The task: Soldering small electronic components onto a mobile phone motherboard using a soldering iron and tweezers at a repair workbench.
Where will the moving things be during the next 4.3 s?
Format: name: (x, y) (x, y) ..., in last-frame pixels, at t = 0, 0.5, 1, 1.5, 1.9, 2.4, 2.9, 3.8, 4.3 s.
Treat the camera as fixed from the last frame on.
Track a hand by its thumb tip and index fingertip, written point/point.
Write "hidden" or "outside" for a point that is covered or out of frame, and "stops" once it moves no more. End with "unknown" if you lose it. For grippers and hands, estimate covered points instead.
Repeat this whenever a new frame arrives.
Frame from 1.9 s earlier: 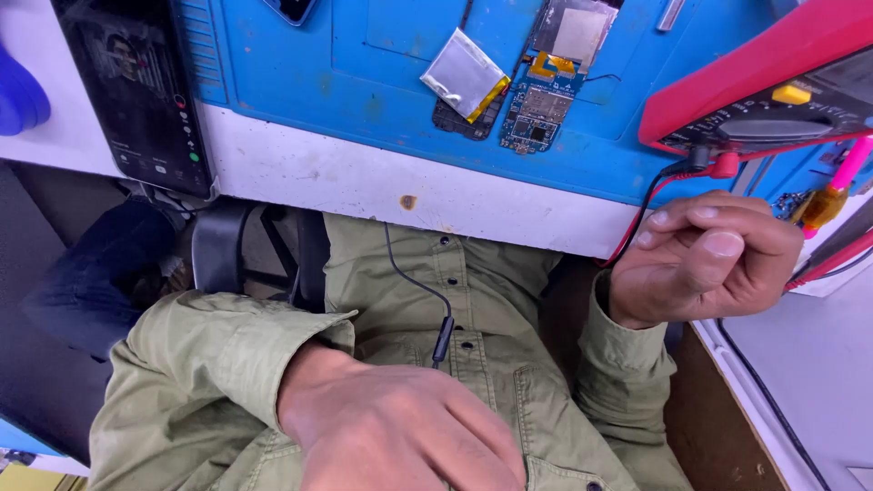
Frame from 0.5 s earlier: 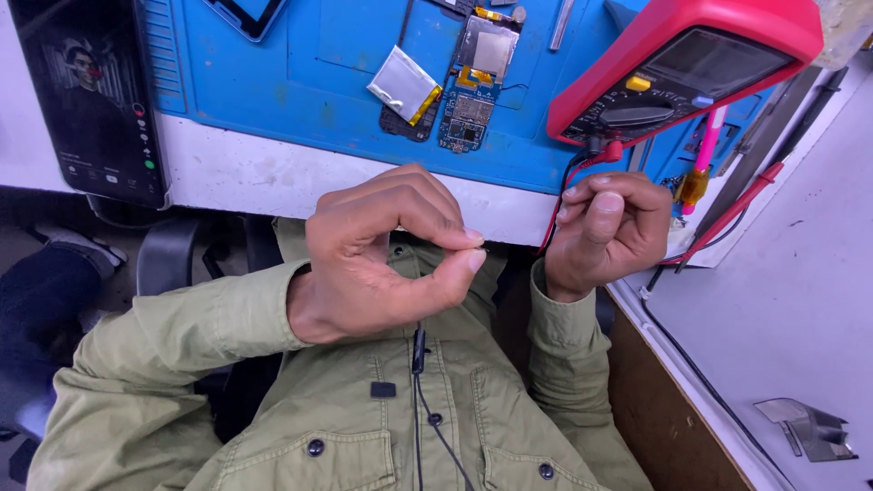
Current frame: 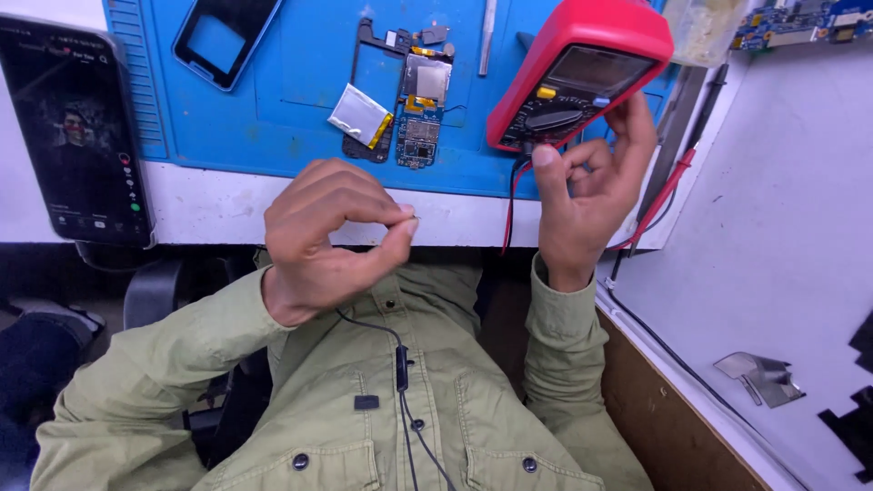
red digital multimeter: (576, 82) (632, 129) (726, 157) (724, 152) (757, 156) stops
orange-handled soldering iron: hidden hidden hidden hidden hidden hidden outside (648, 130) (656, 152)
left hand: (418, 216)/(399, 220) (385, 191)/(389, 193) (399, 188)/(390, 191) (390, 190)/(384, 195) (377, 200)/(373, 205) (363, 195)/(363, 198) (361, 194)/(361, 197) (322, 153)/(321, 156) (318, 160)/(293, 127)
right hand: (545, 143)/(637, 95) (612, 174)/(651, 124) (715, 185)/(728, 161) (706, 209)/(781, 197) outside outside outside (596, 194)/(603, 183) (592, 198)/(634, 222)

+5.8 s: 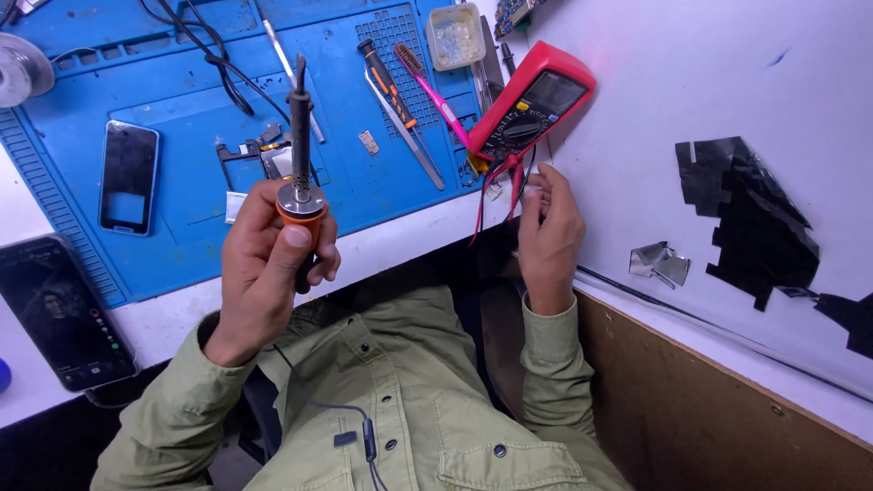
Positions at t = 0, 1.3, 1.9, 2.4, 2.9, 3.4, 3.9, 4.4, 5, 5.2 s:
orange-handled soldering iron: (301, 211) (354, 231) (362, 232) (373, 235) (412, 261) (426, 274) (410, 250) (406, 267) (394, 239) (382, 225)
flat metal file: (491, 68) (535, 167) (572, 186) (655, 257) (519, 256) (548, 217) (516, 228) (519, 151) (485, 176) (514, 182)
left hand: (299, 227)/(317, 214) (355, 244)/(360, 223) (364, 243)/(366, 226) (381, 252)/(371, 238) (422, 276)/(416, 258) (435, 293)/(425, 264) (421, 271)/(414, 245) (422, 291)/(414, 258) (414, 260)/(399, 234) (402, 243)/(390, 218)
right hand: (536, 193)/(541, 166) (541, 192)/(547, 157) (610, 229)/(601, 201) (700, 344)/(710, 291) (522, 309)/(516, 267) (533, 273)/(555, 241) (508, 292)/(525, 266) (518, 224)/(529, 191) (497, 246)/(503, 213) (521, 259)/(530, 226)

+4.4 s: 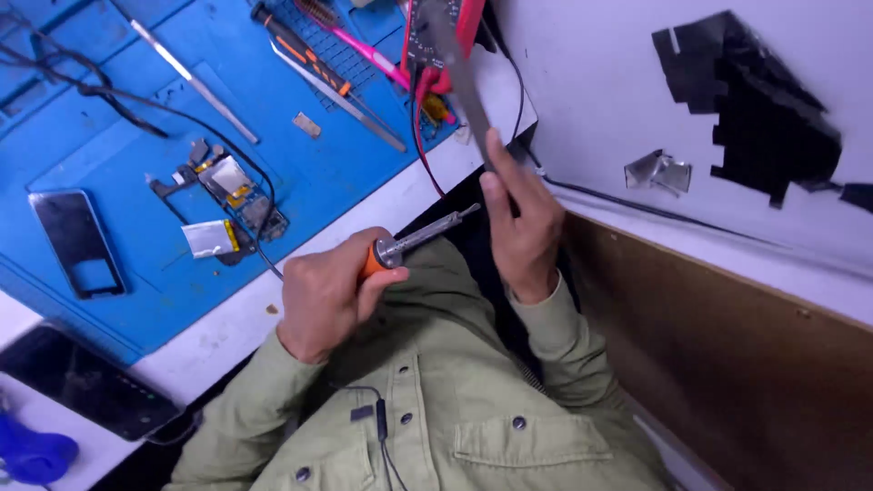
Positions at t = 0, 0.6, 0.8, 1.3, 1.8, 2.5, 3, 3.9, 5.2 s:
orange-handled soldering iron: (383, 254) (365, 226) (345, 217) (355, 230) (338, 228) (335, 221) (326, 218) (339, 238) (330, 222)
flat metal file: (468, 93) (435, 138) (466, 140) (433, 93) (481, 76) (496, 138) (440, 171) (447, 68) (406, 82)
left hand: (406, 275)/(390, 241) (391, 243)/(369, 218) (372, 230)/(352, 205) (383, 244)/(364, 217) (361, 244)/(351, 218) (352, 231)/(320, 195) (335, 225)/(310, 217) (342, 241)/(333, 234) (338, 227)/(318, 217)
right hand: (488, 176)/(490, 138) (469, 211)/(465, 175) (497, 222)/(497, 183) (471, 177)/(466, 136) (507, 174)/(517, 126) (514, 208)/(527, 172) (476, 233)/(475, 200) (486, 163)/(482, 121) (440, 152)/(436, 113)

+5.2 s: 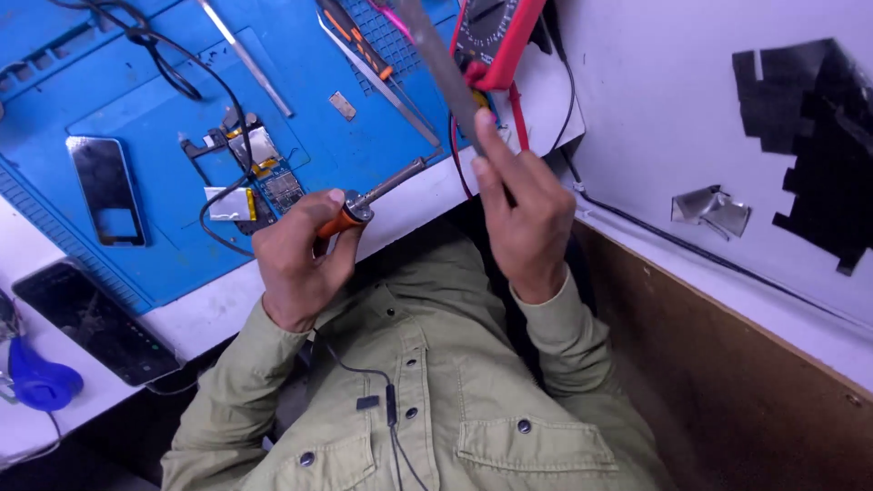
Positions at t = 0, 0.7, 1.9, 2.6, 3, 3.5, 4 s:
flat metal file: (450, 79) (461, 80) (468, 159) (491, 77) (487, 82) (511, 87) (529, 95)
left hand: (361, 216)/(342, 204) (368, 218)/(344, 206) (352, 218)/(334, 186) (375, 225)/(357, 194) (374, 231)/(352, 202) (371, 236)/(357, 209) (366, 236)/(352, 195)
right hand: (475, 156)/(477, 116) (493, 165)/(492, 124) (491, 226)/(499, 197) (508, 174)/(517, 134) (506, 183)/(517, 144) (522, 174)/(538, 131) (538, 183)/(557, 144)

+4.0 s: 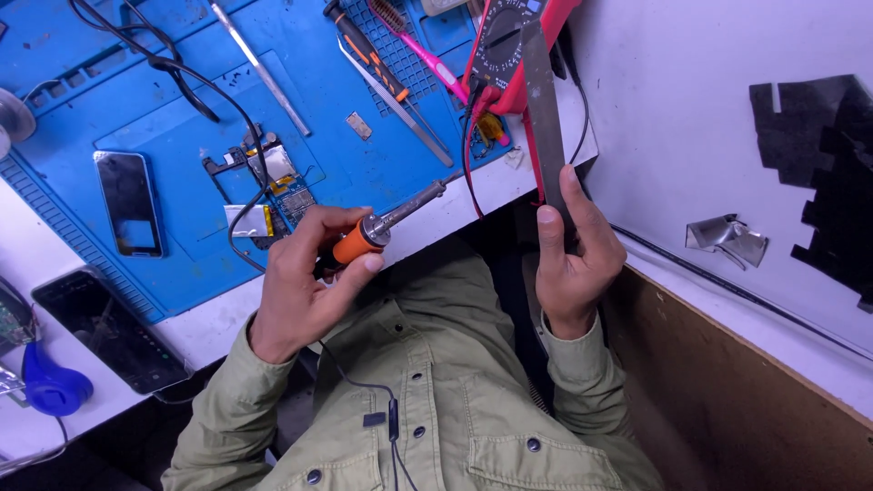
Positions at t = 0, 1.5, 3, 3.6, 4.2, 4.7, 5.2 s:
orange-handled soldering iron: (370, 232) (359, 218) (360, 214) (358, 212) (365, 217) stops
flat metal file: (543, 120) (447, 143) (484, 94) (474, 88) (473, 82) (451, 109) (464, 132)
left hand: (378, 254)/(366, 214) (357, 230)/(357, 230) (350, 227)/(363, 229) (347, 234)/(368, 230) (354, 232)/(373, 239) stops
right hand: (550, 206)/(570, 168) (480, 215)/(482, 186) (499, 169)/(507, 128) (498, 178)/(502, 137) (506, 166)/(504, 123) (493, 193)/(486, 158) (507, 218)/(506, 180)

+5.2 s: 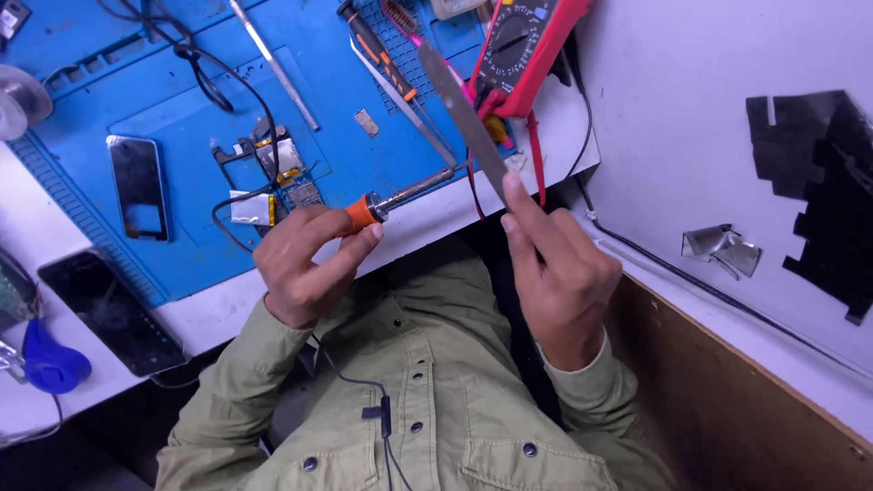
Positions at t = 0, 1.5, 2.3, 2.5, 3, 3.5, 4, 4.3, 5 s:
orange-handled soldering iron: (370, 209) (355, 201) (344, 221) (322, 210) (292, 201) (114, 279) (148, 242) (246, 243) (187, 153)
flat metal file: (471, 130) (466, 156) (399, 138) (582, 102) (536, 111) (489, 161) (345, 348) stops
left hand: (359, 222)/(377, 230) (335, 220)/(328, 197) (307, 206)/(338, 196) (300, 210)/(313, 179) (282, 217)/(302, 186) (169, 314)/(152, 233) (204, 260)/(156, 221) (316, 277)/(234, 232) (169, 243)/(134, 201)
right hand: (509, 216)/(509, 179) (494, 227)/(502, 206) (466, 206)/(471, 188) (564, 227)/(612, 195) (560, 183)/(584, 157) (557, 175)/(553, 128) (505, 244)/(502, 227) (347, 302)/(352, 297) (215, 241)/(194, 190)

